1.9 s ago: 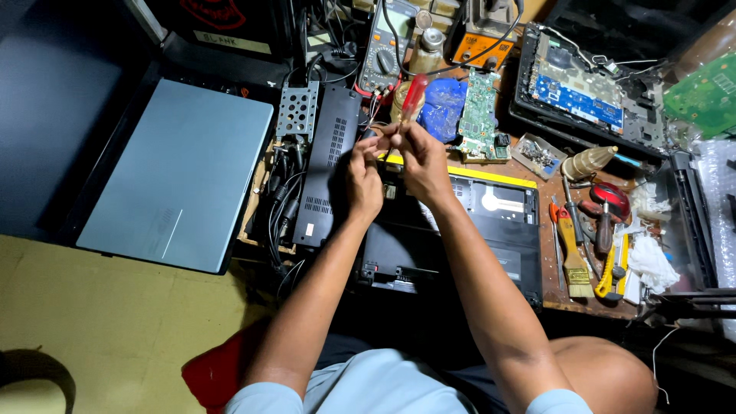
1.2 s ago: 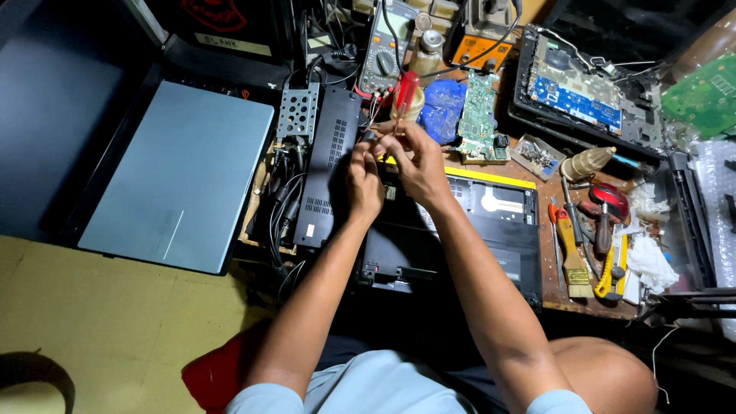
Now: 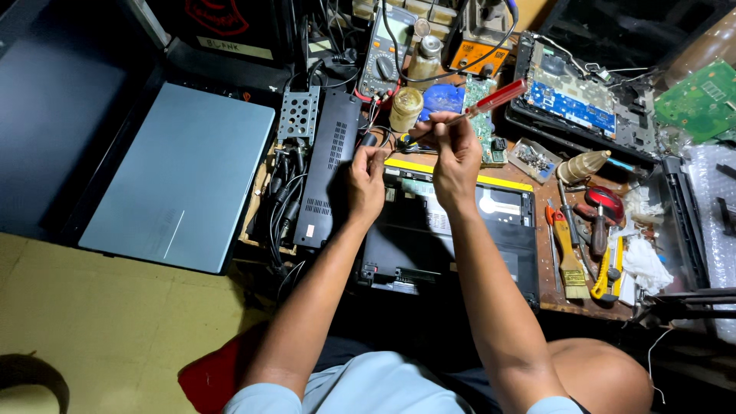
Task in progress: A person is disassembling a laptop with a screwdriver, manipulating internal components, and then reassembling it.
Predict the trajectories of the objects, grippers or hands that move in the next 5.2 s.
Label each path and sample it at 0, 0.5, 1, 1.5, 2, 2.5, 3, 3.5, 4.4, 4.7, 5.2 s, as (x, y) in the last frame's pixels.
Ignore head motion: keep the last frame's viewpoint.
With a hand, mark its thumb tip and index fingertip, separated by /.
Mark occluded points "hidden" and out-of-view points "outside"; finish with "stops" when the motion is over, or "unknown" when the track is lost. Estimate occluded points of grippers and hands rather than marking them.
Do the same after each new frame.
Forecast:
red-handled screwdriver: (469, 113) (441, 152) (434, 162) (428, 160) (427, 166) (429, 160) (431, 156) (425, 161) stops
left hand: (377, 150)/(384, 156) (389, 153)/(400, 152) (388, 154)/(401, 150) (407, 194)/(416, 187) (410, 195)/(417, 202) (402, 192)/(421, 189) (411, 189)/(413, 187) (414, 189)/(415, 187) (394, 177)/(405, 172) stops
right hand: (441, 126)/(432, 117) (418, 167)/(412, 168) (411, 177)/(410, 179) (405, 172)/(416, 151) (431, 148)/(411, 177) (416, 176)/(409, 166) (421, 173)/(417, 167) (406, 181)/(408, 171) (409, 181)/(413, 186) (412, 181)/(412, 183) (410, 182)/(411, 179)

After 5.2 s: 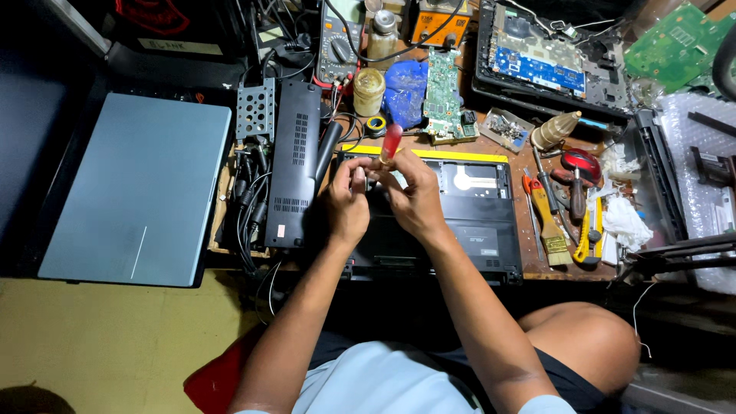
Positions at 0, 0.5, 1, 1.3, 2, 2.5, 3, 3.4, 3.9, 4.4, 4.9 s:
red-handled screwdriver: (388, 151) (393, 145) (402, 149) (464, 137) (605, 153) (558, 203) (549, 200) (550, 206) stops
black ASUS laptop: (425, 216) (425, 216) (425, 216) (425, 216) (425, 216) (429, 217) (428, 216) (426, 217) (446, 199) (458, 202) (440, 212)
left hand: (358, 169)/(370, 161) (359, 170)/(370, 162) (363, 172)/(373, 163) (385, 176)/(386, 172) (406, 184)/(417, 179) (371, 183)/(361, 166) (360, 192)/(333, 179) (361, 191)/(336, 191) (365, 161)/(344, 167) (360, 198)/(353, 141) (366, 219)/(362, 165)
right hand: (372, 171)/(372, 168) (372, 171)/(372, 167) (375, 168)/(369, 168) (422, 147)/(417, 138) (506, 166)/(498, 155) (533, 225)/(536, 216) (527, 227)/(532, 226) (508, 213)/(512, 220) (548, 190)/(560, 200) (566, 217)/(565, 174) (521, 237)/(512, 193)

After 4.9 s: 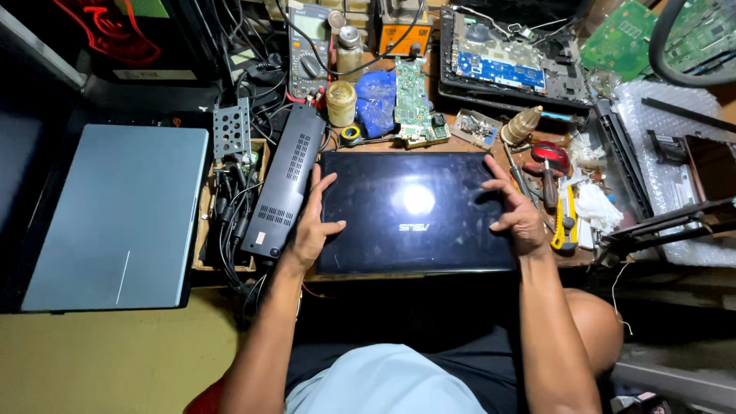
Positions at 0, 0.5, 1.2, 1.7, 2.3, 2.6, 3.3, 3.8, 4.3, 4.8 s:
black ASUS laptop: (416, 213) (412, 214) (412, 213) (413, 212) (406, 206) (405, 186) (404, 177) stops
left hand: (345, 226)/(337, 175) (348, 220)/(338, 175) (333, 208)/(328, 183) (287, 205)/(315, 185) (337, 209)/(336, 195) (341, 214)/(341, 197) (367, 221)/(348, 194) (404, 213)/(369, 176) (432, 216)/(421, 178) (434, 214)/(419, 181)
right hand: (496, 230)/(483, 189) (476, 223)/(465, 190) (427, 273)/(427, 236) (433, 265)/(430, 244) (462, 146)/(463, 135) (458, 77)/(462, 76) (461, 67)/(472, 26) (438, 206)/(458, 178) (440, 212)/(440, 195) (529, 215)/(539, 212)

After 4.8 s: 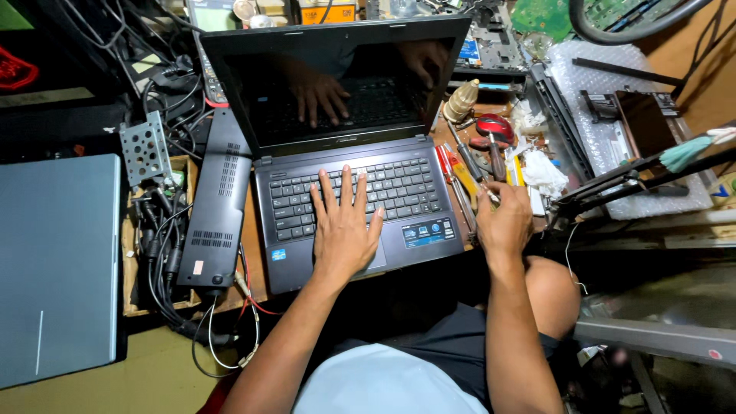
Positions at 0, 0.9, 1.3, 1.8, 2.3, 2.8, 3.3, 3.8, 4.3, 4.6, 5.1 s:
thin metal pry tool: (490, 193) (497, 163) (496, 159) (496, 158) (494, 158) (490, 135) (373, 160) (369, 172) (323, 173) (312, 174) (394, 150)
left hand: (382, 212)/(363, 178) (383, 212)/(362, 178) (381, 212)/(361, 180) (365, 208)/(349, 185) (354, 203)/(347, 185) (278, 194)/(276, 181) (294, 195)/(297, 182) (270, 201)/(264, 185) (272, 198)/(268, 183) (268, 195)/(266, 185) (268, 194)/(263, 185)
right hand: (480, 193)/(489, 188) (483, 185)/(484, 188) (484, 186)/(484, 194) (484, 186)/(483, 189) (483, 183)/(487, 188) (501, 157)/(485, 158) (377, 188)/(370, 186) (345, 188)/(348, 179) (298, 176)/(304, 176) (285, 179)/(293, 179) (365, 150)/(370, 148)

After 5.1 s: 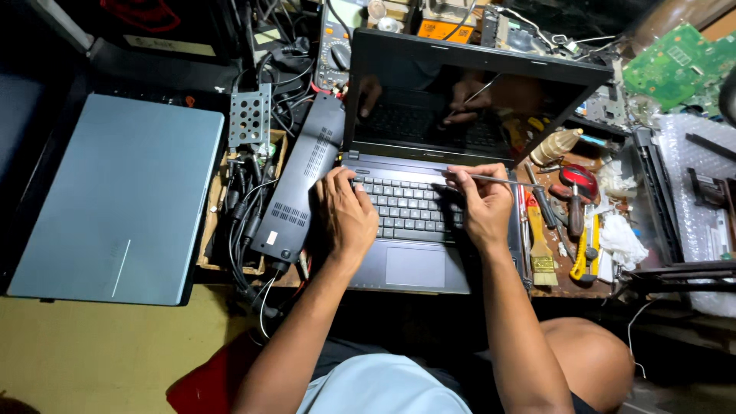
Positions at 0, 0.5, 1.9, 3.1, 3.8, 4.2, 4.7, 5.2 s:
thin metal pry tool: (492, 179) (485, 189) (454, 217) (459, 196) (510, 207) (505, 218) (502, 220) (500, 213)
left hand: (356, 188)/(355, 178) (382, 183)/(370, 172) (400, 185)/(377, 181) (402, 185)/(376, 180) (440, 188)/(424, 178) (459, 191)/(427, 177) stops
right hand: (463, 171)/(467, 171) (462, 181)/(467, 182) (428, 202)/(435, 209) (438, 185)/(443, 190) (493, 197)/(496, 196) (483, 202)/(487, 206) (480, 203)/(482, 207) (478, 199)/(480, 203)

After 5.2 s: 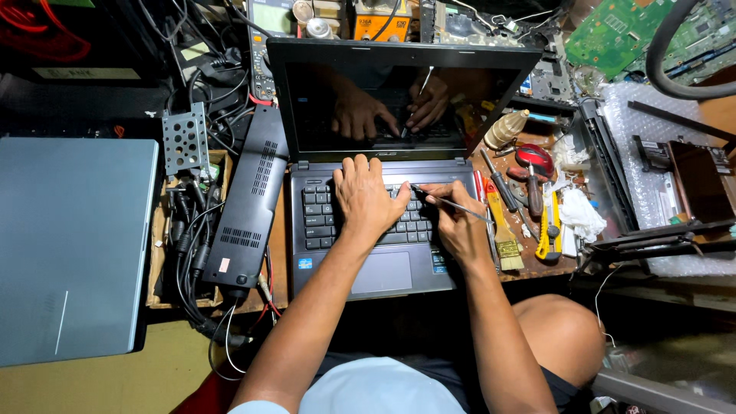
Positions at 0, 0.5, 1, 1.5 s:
thin metal pry tool: (451, 205) (485, 198) (492, 207) (510, 211)
left hand: (407, 187)/(377, 172) (408, 187)/(379, 177) (439, 188)/(413, 172) (431, 190)/(412, 186)
right hand: (428, 193)/(431, 197) (464, 182)/(469, 186) (471, 193)/(475, 196) (494, 191)/(496, 193)

